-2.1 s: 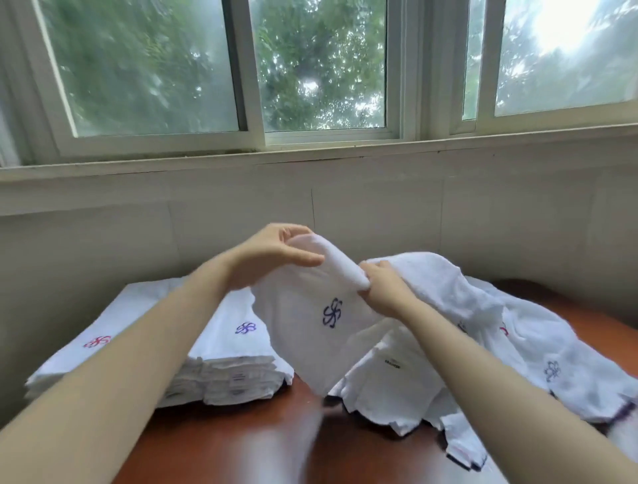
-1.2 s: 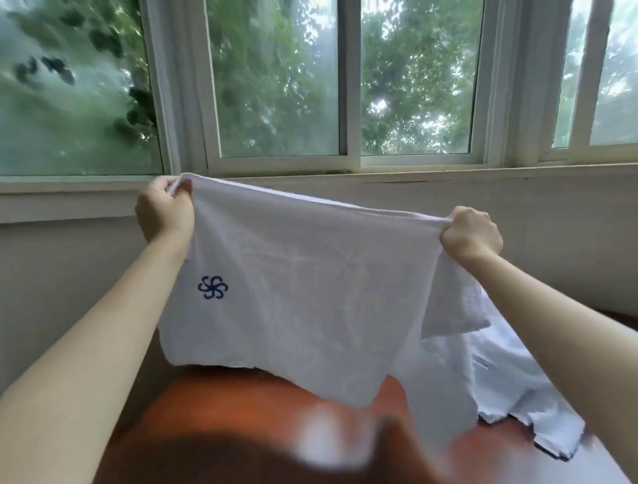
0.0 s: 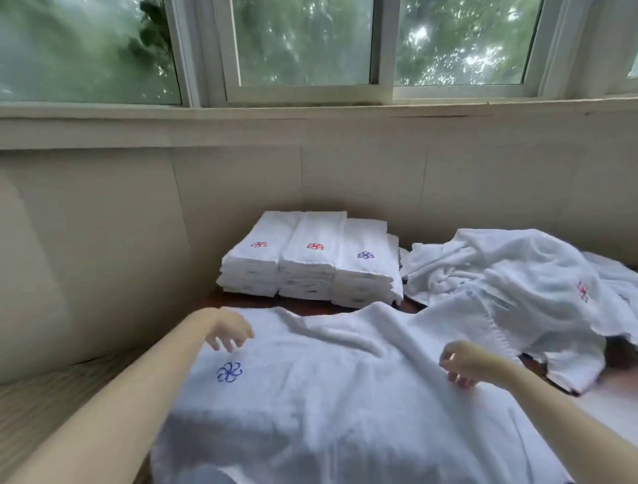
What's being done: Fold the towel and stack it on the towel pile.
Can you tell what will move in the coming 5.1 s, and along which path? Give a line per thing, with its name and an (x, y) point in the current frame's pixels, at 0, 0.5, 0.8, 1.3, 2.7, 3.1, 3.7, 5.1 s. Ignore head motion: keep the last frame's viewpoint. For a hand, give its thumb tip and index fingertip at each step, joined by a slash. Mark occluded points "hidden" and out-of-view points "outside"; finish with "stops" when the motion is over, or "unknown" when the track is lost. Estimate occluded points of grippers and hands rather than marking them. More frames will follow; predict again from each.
white towel with blue flower logo: (344, 394) (350, 396) (361, 395) (361, 392) (362, 379) (356, 380) (341, 386) (340, 391)
left hand: (235, 342)/(247, 342) (229, 346)/(234, 342) (256, 342)/(249, 332) (305, 315)/(303, 303) (267, 330)/(273, 329) (231, 337)/(231, 333) (197, 354)/(200, 339) (179, 338)/(164, 336)
right hand: (443, 363)/(441, 367) (449, 357)/(446, 356) (474, 371)/(468, 367) (427, 331)/(431, 328) (456, 347)/(450, 340) (431, 348)/(418, 341) (418, 338)/(411, 334) (383, 359)/(377, 343)

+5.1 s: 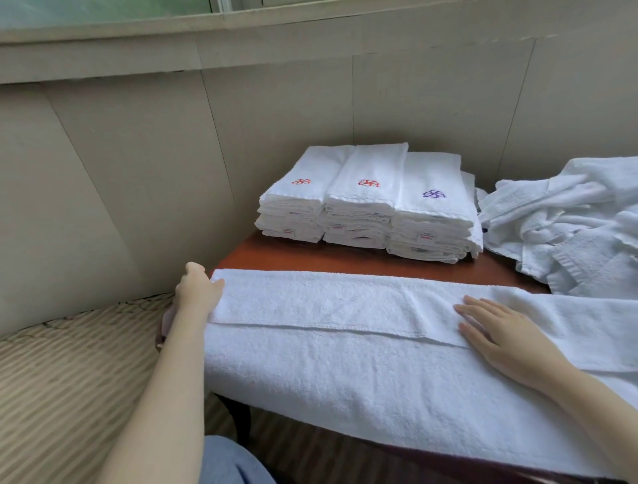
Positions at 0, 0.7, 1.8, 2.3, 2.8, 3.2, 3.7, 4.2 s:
white towel with blue flower logo: (399, 354) (399, 359) (383, 346) (425, 362) (427, 364) (425, 361) (425, 357) (410, 363)
left hand: (217, 280)/(202, 277) (202, 293)/(203, 284) (467, 295)/(460, 282) (493, 314)/(493, 297) (621, 394)/(601, 357) outside outside (539, 359)/(525, 324)
right hand: (459, 322)/(450, 302) (460, 320)/(451, 303) (633, 383)/outside outside outside outside outside outside

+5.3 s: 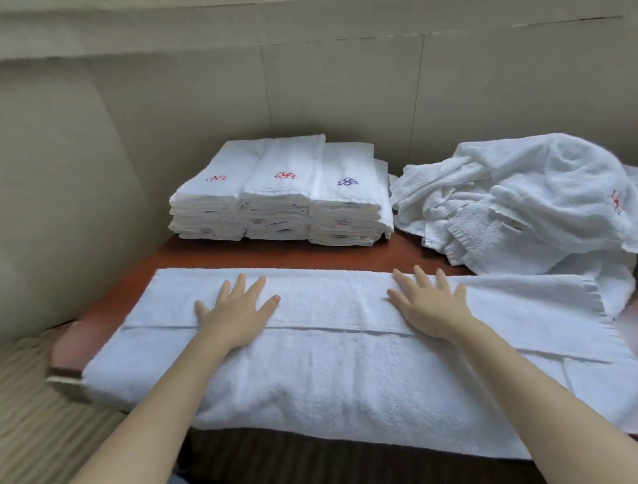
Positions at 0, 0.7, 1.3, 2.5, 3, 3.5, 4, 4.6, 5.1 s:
white towel with blue flower logo: (349, 349) (339, 330) (338, 325) (319, 285) (307, 279) (311, 279) (310, 284) (311, 284) (347, 289)
left hand: (274, 296)/(261, 276) (249, 272)/(246, 268) (254, 410)/(288, 326) (136, 282)/(148, 279) (163, 245)/(162, 239) (180, 237)/(174, 258) (161, 259)/(162, 244) (159, 277)/(160, 262) (330, 276)/(335, 264)
right hand: (388, 289)/(393, 270) (389, 270)/(393, 264) (291, 384)/(293, 353) (325, 259)/(326, 262) (324, 255)/(326, 258) (317, 247)/(324, 257) (314, 248)/(323, 258) (324, 257)/(351, 257) (451, 299)/(464, 289)

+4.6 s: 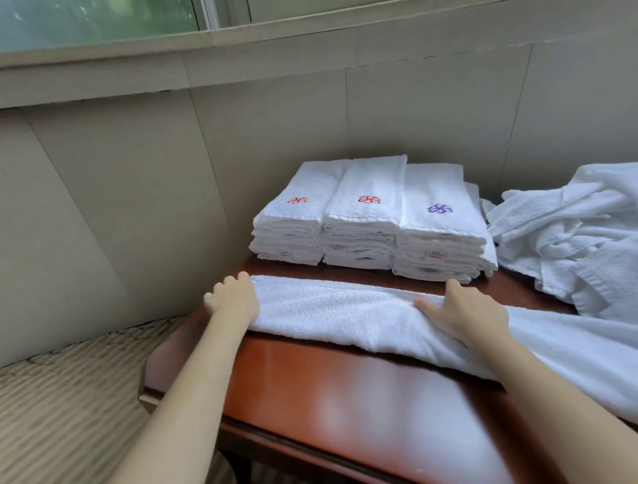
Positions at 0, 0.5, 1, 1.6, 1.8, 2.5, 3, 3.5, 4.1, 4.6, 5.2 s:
white towel with blue flower logo: (404, 324) (450, 336) (431, 331) (442, 331) (434, 330) (421, 338) (421, 332) (419, 334) (419, 334) (429, 334) (448, 336)
left hand: (246, 299)/(246, 283) (430, 318)/(432, 304) (470, 312)/(459, 307) (466, 317)/(476, 314) (467, 314)/(471, 305) (438, 317)/(434, 298) (440, 302)/(438, 301) (466, 317)/(451, 294) (461, 307)/(454, 304) (453, 292)/(457, 298) (446, 319)/(423, 289)
right hand: (419, 295)/(451, 297) (604, 371)/(620, 358) outside outside outside outside outside (540, 356)/(535, 326) (615, 341)/(588, 322) (536, 332)/(524, 321) (533, 324)/(541, 306)

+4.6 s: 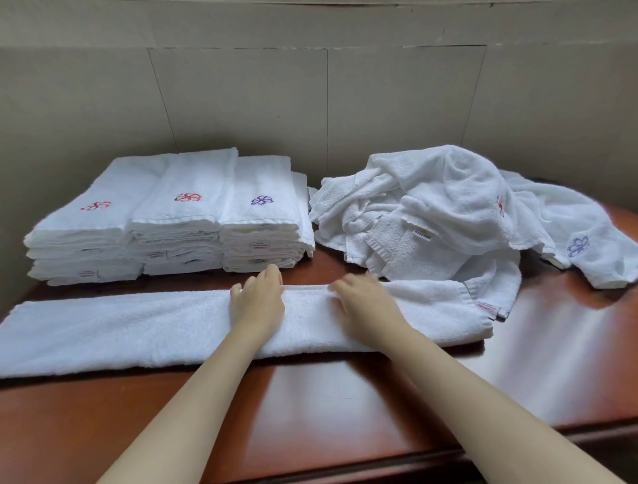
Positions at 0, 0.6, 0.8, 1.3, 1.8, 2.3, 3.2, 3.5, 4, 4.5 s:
white towel with blue flower logo: (254, 324) (275, 321) (272, 320) (265, 323) (259, 325) (314, 330) (327, 315) (329, 314) (312, 300) (314, 311)
left hand: (274, 279)/(277, 283) (267, 305)/(250, 281) (199, 306)/(186, 287) outside (57, 334)/(25, 337) (215, 327)/(227, 306) (251, 342)/(255, 284) (259, 291)/(245, 298) (233, 307)/(225, 309) (236, 312)/(223, 315)
right hand: (335, 298)/(330, 290) (337, 291)/(345, 274) (320, 295)/(312, 269) (223, 327)/(219, 307) (224, 329)/(219, 311) (327, 247)/(294, 286) (390, 284)/(395, 277) (410, 292)/(401, 286) (407, 272)/(406, 261) (420, 294)/(411, 281)

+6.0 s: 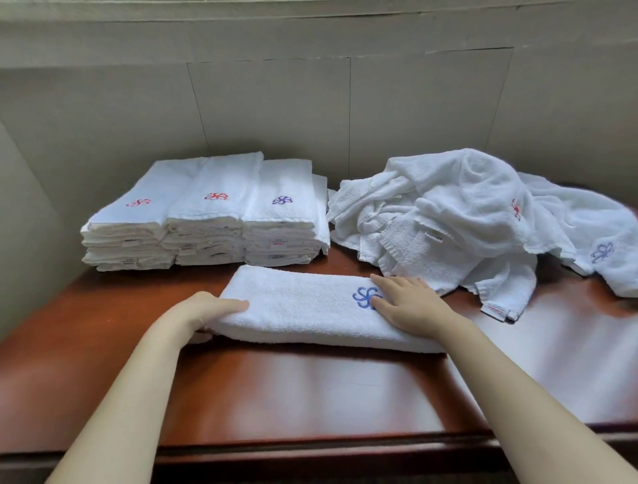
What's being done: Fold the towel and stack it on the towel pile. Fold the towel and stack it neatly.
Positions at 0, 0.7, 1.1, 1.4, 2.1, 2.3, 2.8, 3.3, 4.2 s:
white towel with blue flower logo: (324, 309) (302, 347) (301, 322) (264, 300) (253, 132) (273, 147) (285, 198) (283, 190) (277, 174)
left hand: (246, 301)/(228, 310) (250, 297)/(221, 289) (256, 267)/(228, 223) (226, 226)/(210, 185) (201, 30)/(193, 8) (236, 60)/(232, 57) (265, 165)/(252, 153) (272, 178)/(262, 172) (266, 227)/(251, 198)
right hand: (372, 296)/(370, 273) (336, 334)/(361, 347) (306, 284)/(309, 279) (287, 211)/(280, 224) (280, 20)/(285, 12) (293, 53)/(298, 58) (304, 173)/(307, 159) (298, 178)/(306, 169) (319, 217)/(325, 217)

